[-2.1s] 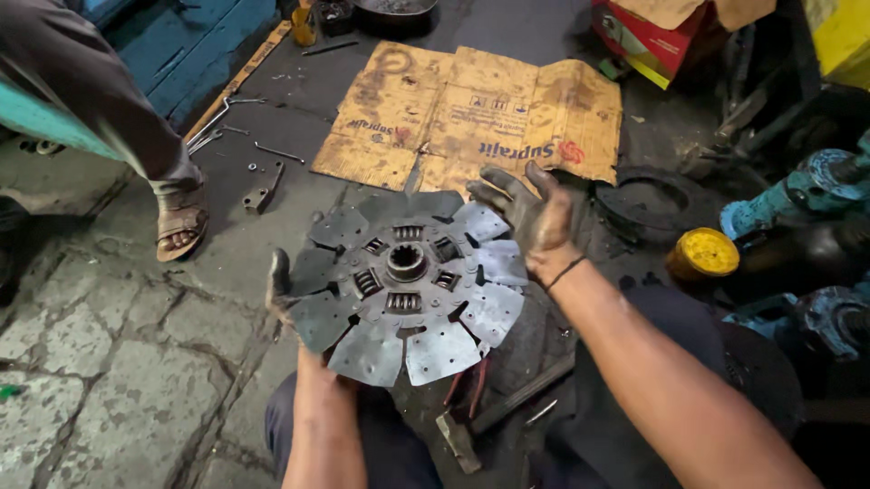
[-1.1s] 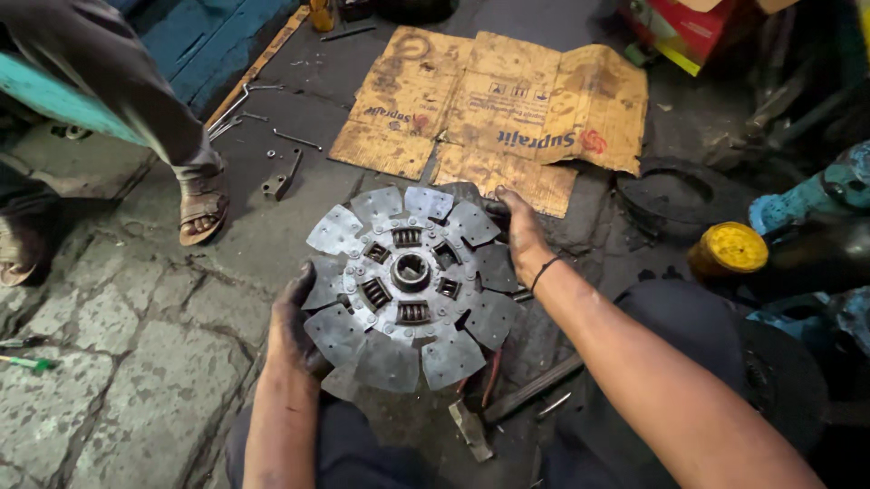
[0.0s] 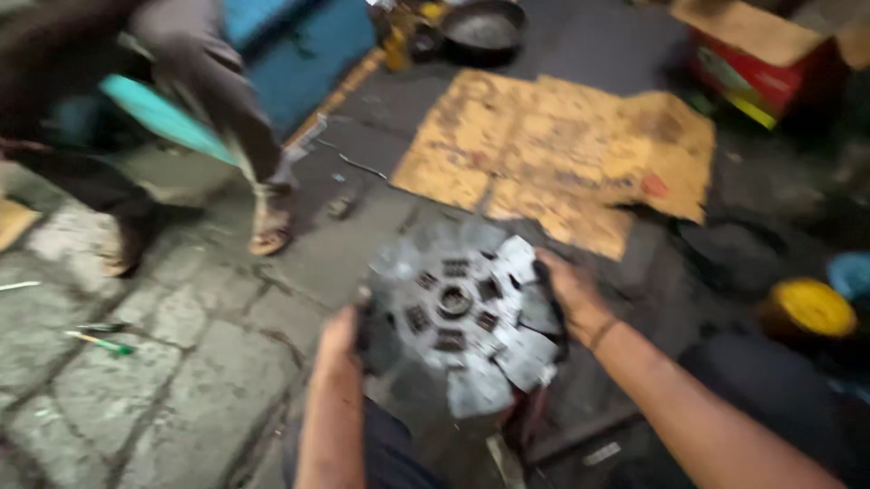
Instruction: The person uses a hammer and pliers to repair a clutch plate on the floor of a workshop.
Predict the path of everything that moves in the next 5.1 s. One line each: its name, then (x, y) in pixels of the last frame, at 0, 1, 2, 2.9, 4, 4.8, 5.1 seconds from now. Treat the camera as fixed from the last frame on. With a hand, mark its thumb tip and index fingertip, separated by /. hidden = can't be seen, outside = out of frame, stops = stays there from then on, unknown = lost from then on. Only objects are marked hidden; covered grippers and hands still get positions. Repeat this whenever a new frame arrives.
metal clutch plate: (454, 307) (430, 313) (445, 297) (446, 293) (435, 301) (433, 296) (437, 292)
hammer with dark handle: (537, 451) (538, 454) (580, 461) (560, 273) (614, 259) (567, 268) (652, 215)
left hand: (362, 299)/(371, 308) (350, 297)/(350, 309) (375, 280)/(350, 290) (391, 275)/(352, 293) (380, 287)/(341, 303) (384, 278)/(350, 287) (382, 283)/(350, 299)
right hand: (539, 251)/(526, 263) (558, 460)/(551, 430) (630, 476)/(598, 411) (566, 302)/(559, 306) (605, 286)/(606, 267) (580, 294)/(578, 252) (667, 248)/(667, 202)

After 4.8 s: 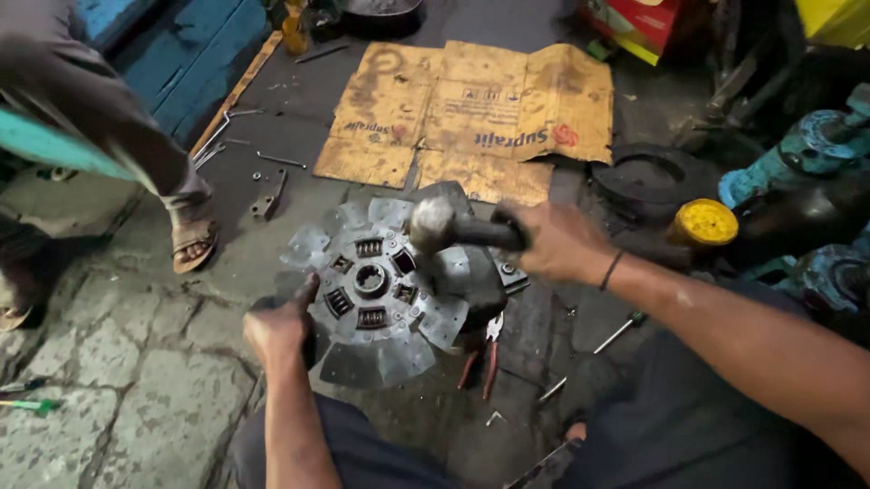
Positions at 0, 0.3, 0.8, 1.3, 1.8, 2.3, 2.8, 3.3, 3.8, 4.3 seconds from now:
hammer with dark handle: (489, 234) (563, 169) (537, 226) (540, 221) (534, 198) (478, 237) (476, 190) (479, 153) (483, 200) (498, 234)
left hand: (315, 275)/(283, 291) (315, 281)/(286, 303) (315, 289)/(295, 316) (319, 286)/(290, 310) (319, 288)/(294, 311) (305, 296)/(287, 314) (322, 291)/(287, 324) (321, 286)/(288, 318) (321, 285)/(288, 312) (319, 288)/(294, 309)
right hand: (506, 257)/(499, 217) (583, 199)/(577, 155) (551, 225)/(556, 222) (556, 212)/(560, 208) (553, 216)/(547, 179) (497, 266)/(505, 234) (473, 227)/(489, 175) (484, 206)/(505, 174) (502, 236)/(500, 186) (539, 258)/(525, 229)

